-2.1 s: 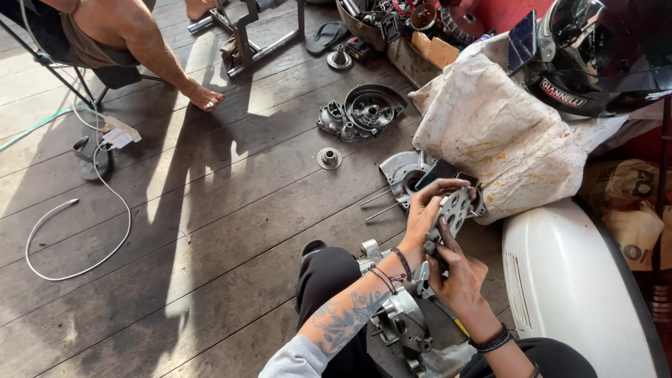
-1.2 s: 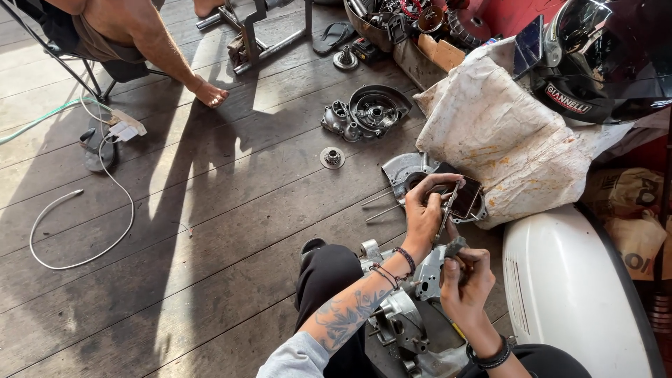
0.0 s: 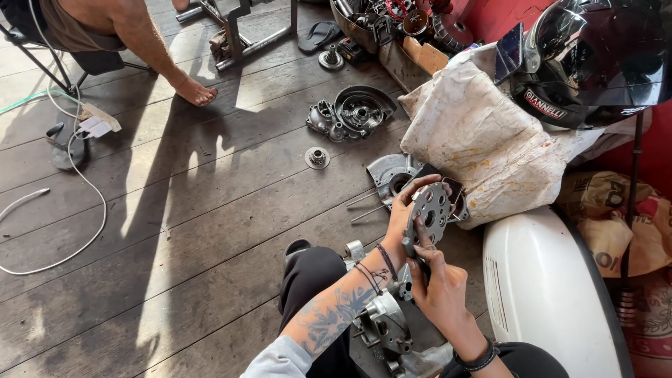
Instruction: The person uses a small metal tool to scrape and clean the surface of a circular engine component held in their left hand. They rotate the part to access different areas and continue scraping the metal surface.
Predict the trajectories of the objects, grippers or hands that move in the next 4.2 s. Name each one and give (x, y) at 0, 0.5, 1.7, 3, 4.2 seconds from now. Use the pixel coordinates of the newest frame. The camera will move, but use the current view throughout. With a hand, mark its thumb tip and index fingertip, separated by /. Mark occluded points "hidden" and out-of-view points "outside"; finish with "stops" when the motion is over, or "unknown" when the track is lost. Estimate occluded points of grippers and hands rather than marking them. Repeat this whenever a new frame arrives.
dark metal file: (419, 259) (423, 258) (440, 263) (429, 279) (440, 279)
left hand: (433, 188)/(438, 181) (442, 193)/(449, 185) (442, 198)/(455, 190) (415, 182)/(428, 167) (425, 182)/(425, 178)
right hand: (413, 261)/(418, 255) (418, 256)/(426, 253) (431, 260)/(440, 256) (421, 275)/(420, 261) (433, 280)/(433, 268)

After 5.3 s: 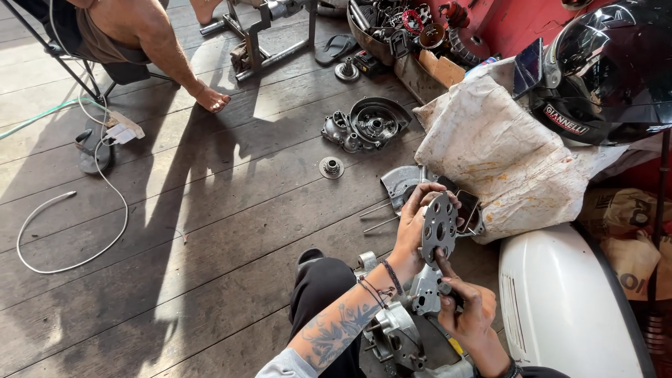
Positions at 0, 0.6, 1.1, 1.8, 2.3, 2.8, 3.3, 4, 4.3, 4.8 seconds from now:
round metal plate with holes: (439, 230) (438, 229) (426, 225) (429, 230) (427, 229) (436, 235) (434, 234) (438, 235) (451, 239) (444, 237)
dark metal file: (452, 295) (453, 291) (493, 285) (450, 295) (453, 288) (456, 272) (462, 268) (460, 267) (485, 253) (501, 250)
left hand: (440, 202)/(442, 192) (441, 200)/(438, 193) (433, 198)/(432, 190) (425, 205)/(431, 189) (426, 195)/(426, 192) (438, 204)/(437, 199) (439, 207)/(437, 202) (452, 206)/(452, 199) (454, 216)/(454, 209) (468, 226)/(464, 217)
right hand: (446, 297)/(451, 283) (449, 290)/(451, 277) (487, 288)/(490, 274) (450, 297)/(447, 279) (450, 286)/(454, 271) (454, 275)/(457, 261) (462, 269)/(463, 259) (458, 266)/(456, 255) (483, 255)/(487, 246) (492, 246)/(502, 235)

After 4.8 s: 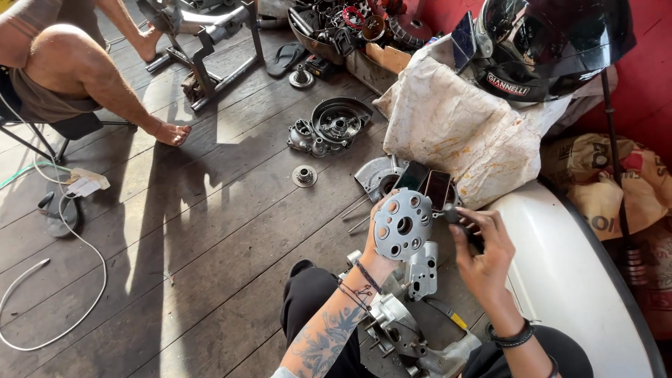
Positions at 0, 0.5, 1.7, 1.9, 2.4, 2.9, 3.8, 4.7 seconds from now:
round metal plate with holes: (403, 225) (403, 231) (407, 237) (412, 237) (410, 234) stops
dark metal file: (462, 224) (431, 237) (450, 231) (456, 225) (447, 218) (437, 221) (444, 212) (432, 220)
left hand: (422, 209)/(418, 202) (422, 212)/(422, 203) (420, 209)/(430, 198) (420, 210)/(437, 196) (428, 207)/(433, 190) (416, 211)/(433, 191) (416, 212)/(430, 197) (412, 208)/(425, 195)
right hand: (454, 222)/(460, 210) (423, 234)/(427, 225) (440, 222)/(444, 216) (445, 220)/(452, 211) (436, 222)/(444, 215) (431, 219)/(434, 217) (435, 216)/(439, 213) (424, 223)/(428, 220)

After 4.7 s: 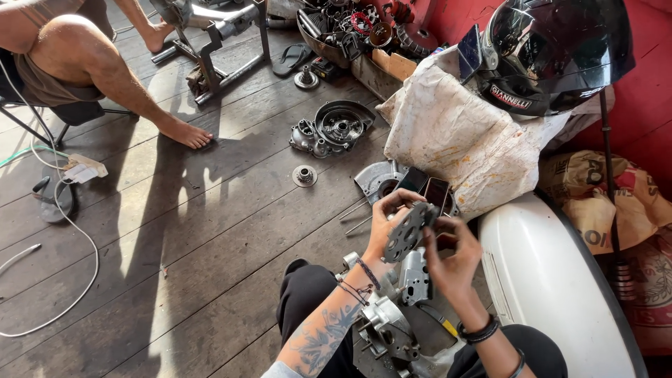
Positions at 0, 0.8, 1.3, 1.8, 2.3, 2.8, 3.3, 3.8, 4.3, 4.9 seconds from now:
dark metal file: (434, 224) (434, 224) (436, 221) (428, 243) (439, 232) (423, 253) (411, 257) (422, 250) (421, 243) (415, 248)
left hand: (414, 210)/(428, 199) (420, 214)/(435, 202) (428, 207)/(432, 207) (420, 213)/(429, 208) (424, 219)/(438, 208) (419, 214)/(426, 210) (414, 209)/(422, 203) (415, 209)/(421, 205) (418, 208)/(422, 207) (413, 206)/(417, 203)
right hand: (425, 226)/(430, 223) (432, 223)/(434, 221) (430, 227)/(438, 221) (417, 243)/(423, 237) (430, 230)/(433, 227) (411, 248)/(416, 240) (399, 257)/(407, 248) (409, 246)/(415, 239) (414, 242)/(421, 233) (406, 248)/(411, 239)

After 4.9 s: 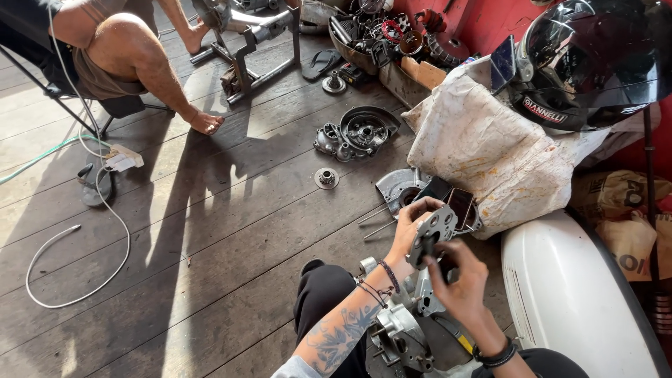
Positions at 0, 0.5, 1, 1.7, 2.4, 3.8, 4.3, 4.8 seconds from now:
round metal plate with holes: (433, 235) (432, 236) (435, 240) (446, 239) (439, 237) (440, 239) (436, 235) (441, 239)
dark metal file: (438, 256) (436, 262) (449, 255) (452, 265) (444, 264) (448, 258) (431, 270) (452, 254)
left hand: (438, 214)/(443, 211) (437, 217)/(444, 213) (446, 216)/(454, 211) (454, 215)/(462, 210) (446, 212)/(455, 207) (444, 219)/(453, 210) (439, 209)/(447, 204) (446, 216)/(452, 211)
right hand: (429, 255)/(434, 247) (427, 260)/(434, 252) (440, 250)/(446, 245) (442, 264)/(449, 260) (435, 264)/(439, 258) (441, 256)/(446, 249) (423, 269)/(429, 263) (444, 250)/(447, 246)

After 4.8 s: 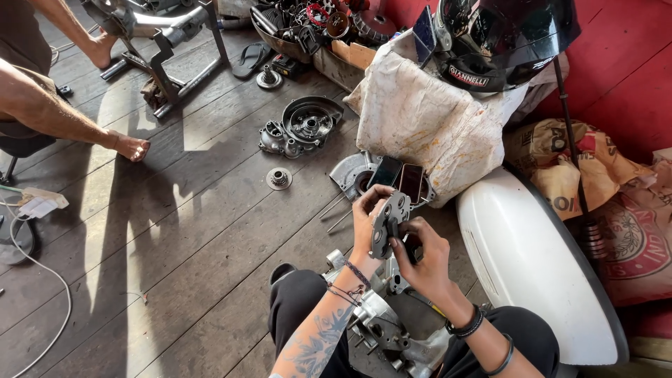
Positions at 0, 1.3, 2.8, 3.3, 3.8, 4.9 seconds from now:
round metal plate with holes: (391, 224) (390, 221) (396, 226) (457, 210) (458, 218) (418, 215)
dark metal file: (402, 237) (398, 238) (447, 251) (503, 242) (507, 239) (433, 243)
left hand: (391, 200)/(397, 195) (392, 197)/(396, 194) (397, 193)/(407, 197) (413, 207)/(421, 198) (436, 199)/(433, 210) (401, 195)/(432, 177)
right hand: (394, 235)/(396, 231) (390, 236)/(394, 233) (430, 225)/(426, 222) (491, 208)/(484, 212) (474, 226)/(486, 230) (421, 244)/(428, 238)

